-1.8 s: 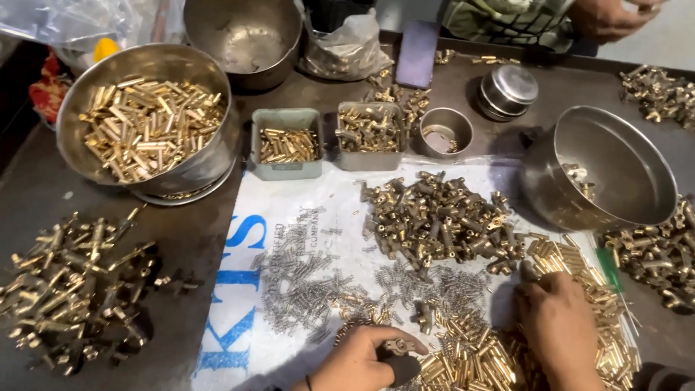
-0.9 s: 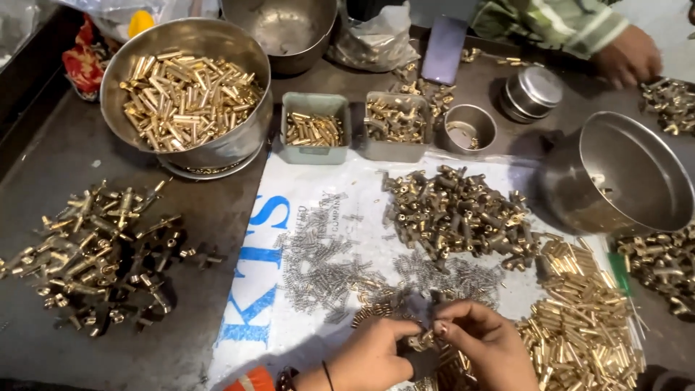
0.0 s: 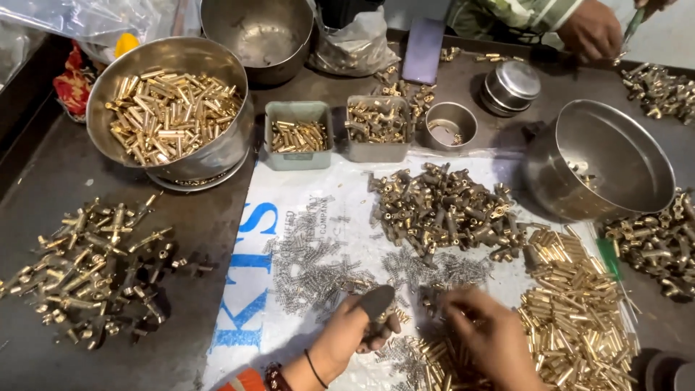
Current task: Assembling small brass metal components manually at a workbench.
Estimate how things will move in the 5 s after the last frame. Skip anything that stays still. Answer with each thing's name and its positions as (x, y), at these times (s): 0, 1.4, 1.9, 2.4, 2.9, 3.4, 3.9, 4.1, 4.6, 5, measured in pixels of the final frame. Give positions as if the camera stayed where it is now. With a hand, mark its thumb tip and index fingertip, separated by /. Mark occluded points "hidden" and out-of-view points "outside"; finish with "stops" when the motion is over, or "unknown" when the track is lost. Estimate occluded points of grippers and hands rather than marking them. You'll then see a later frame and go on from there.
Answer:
bunch of brass valve fittings: (379, 324) (379, 323) (388, 330) (394, 325) (396, 317) (380, 301) (381, 307) (388, 309) (394, 319) (383, 303)
left hand: (382, 295)/(392, 326) (374, 299)/(388, 304) (391, 310)/(401, 319) (392, 324)/(410, 309) (401, 335)/(408, 302) (384, 309)/(388, 281) (385, 321)/(399, 304) (395, 328)/(399, 303) (403, 337)/(409, 322) (388, 322)/(402, 307)
right hand: (452, 312)/(448, 298) (404, 325)/(403, 310) (412, 321)/(416, 312) (446, 284)/(451, 271) (441, 313)/(433, 283) (411, 304)/(409, 290) (405, 314)/(403, 292) (425, 306)/(423, 288) (416, 326)/(415, 317) (473, 306)/(468, 290)

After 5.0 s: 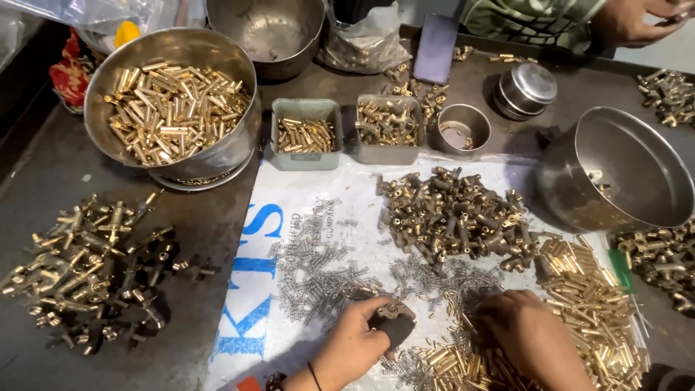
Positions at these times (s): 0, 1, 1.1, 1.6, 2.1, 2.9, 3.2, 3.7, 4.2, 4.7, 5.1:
bunch of brass valve fittings: (391, 312) (405, 339) (403, 339) (394, 360) (380, 333) (382, 331) (381, 339) (384, 341) (388, 313) (379, 301) (394, 319)
left hand: (396, 332)/(411, 316) (406, 358)/(416, 343) (405, 357)/(419, 342) (407, 337)/(409, 354) (384, 306)/(395, 329) (382, 298)/(394, 326) (387, 307)/(401, 320) (389, 315)/(402, 328) (400, 334)/(408, 320) (382, 314)/(399, 292) (395, 339)/(403, 308)
right hand: (483, 316)/(478, 299) (427, 334)/(420, 320) (427, 337)/(424, 325) (417, 353)/(411, 336) (439, 338)/(435, 321) (419, 339)/(412, 321) (404, 339)/(406, 325) (440, 267)/(448, 255) (437, 304)/(440, 292) (406, 340)/(409, 325) (416, 329)/(412, 313)

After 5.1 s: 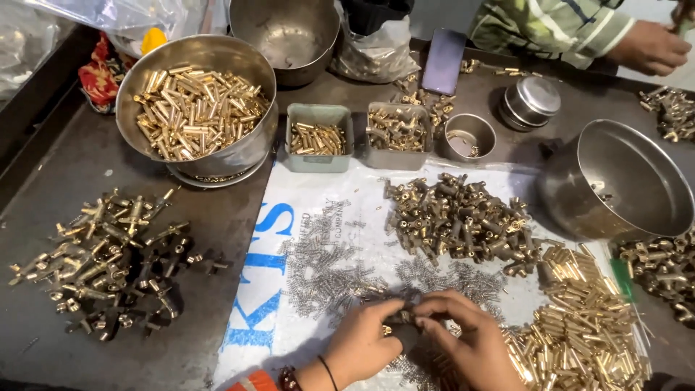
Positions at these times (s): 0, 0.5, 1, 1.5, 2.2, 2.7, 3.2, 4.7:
bunch of brass valve fittings: (400, 319) (403, 317) (398, 317) (399, 324) (398, 345) (385, 325) (388, 331) (390, 345)
left hand: (400, 339)/(408, 309) (408, 333)/(410, 309) (408, 331)/(408, 313) (405, 340)/(413, 328) (410, 328)/(421, 337) (391, 295)/(405, 318) (391, 304)/(404, 316) (397, 313)/(408, 328)
right hand: (421, 330)/(417, 314) (468, 295)/(470, 285) (550, 301)/(559, 289) (490, 302)/(483, 280) (428, 334)/(417, 316) (429, 343)/(423, 324) (424, 330)/(426, 316) (412, 343)/(411, 331)

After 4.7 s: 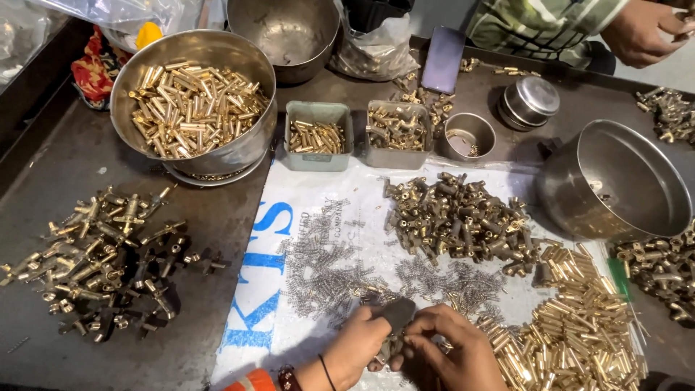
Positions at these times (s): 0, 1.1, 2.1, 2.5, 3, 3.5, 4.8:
bunch of brass valve fittings: (391, 345) (396, 334) (395, 321) (397, 323) (406, 334) (405, 328) (401, 335)
left hand: (398, 314)/(409, 329) (415, 349)/(414, 343) (413, 339)/(423, 321) (411, 346)/(421, 334) (416, 347)/(424, 326) (420, 346)/(428, 331) (404, 351)/(416, 323)
right hand: (413, 343)/(412, 331) (541, 296)/(546, 285) (452, 317)/(458, 298) (458, 309)/(455, 290) (443, 328)/(435, 314) (475, 299)/(477, 285) (436, 329)/(428, 314)

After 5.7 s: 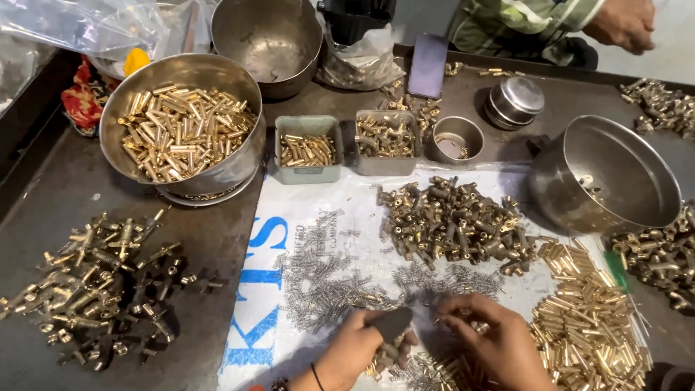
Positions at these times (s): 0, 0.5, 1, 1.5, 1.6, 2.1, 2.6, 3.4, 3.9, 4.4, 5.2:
bunch of brass valve fittings: (391, 348) (383, 340) (387, 353) (377, 340) (358, 320) hidden hidden hidden hidden hidden hidden
second bunch of brass valve fittings: hidden hidden hidden hidden hidden hidden hidden (413, 351) (396, 346) (412, 382) outside
left hand: (402, 319)/(411, 339) (384, 298)/(401, 328) (393, 323)/(408, 323) (376, 296)/(400, 328) (347, 284)/(379, 302) (196, 270)/(194, 237) (427, 373)/(446, 357) (418, 372)/(432, 347) (403, 365)/(422, 341) outside/(433, 388) outside
right hand: (450, 324)/(445, 311) (437, 349)/(435, 337) (410, 346)/(415, 338) (446, 345)/(440, 334) (471, 339)/(463, 329) (547, 270)/(546, 255) (548, 268)/(550, 257) (504, 310)/(497, 299) (455, 318)/(450, 306) (452, 321)/(449, 309) (377, 310)/(377, 299)

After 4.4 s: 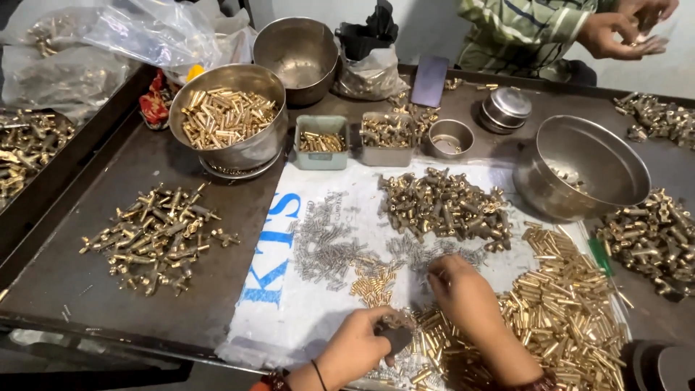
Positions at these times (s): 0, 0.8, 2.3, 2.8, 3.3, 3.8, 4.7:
second bunch of brass valve fittings: (393, 323) (396, 335) (415, 296) (405, 317) (385, 301) (386, 306) (390, 313)
left hand: (397, 342)/(411, 329) (399, 352)/(414, 340) (410, 309)/(420, 295) (414, 300)/(422, 312) (385, 284)/(399, 295) (384, 279)/(397, 291) (396, 291)/(405, 305)
right hand: (433, 280)/(432, 272) (368, 265)/(369, 256) (436, 297)/(441, 299) (426, 318)/(428, 301) (414, 275)/(413, 269) (405, 297)/(404, 287) (404, 305)/(407, 297)

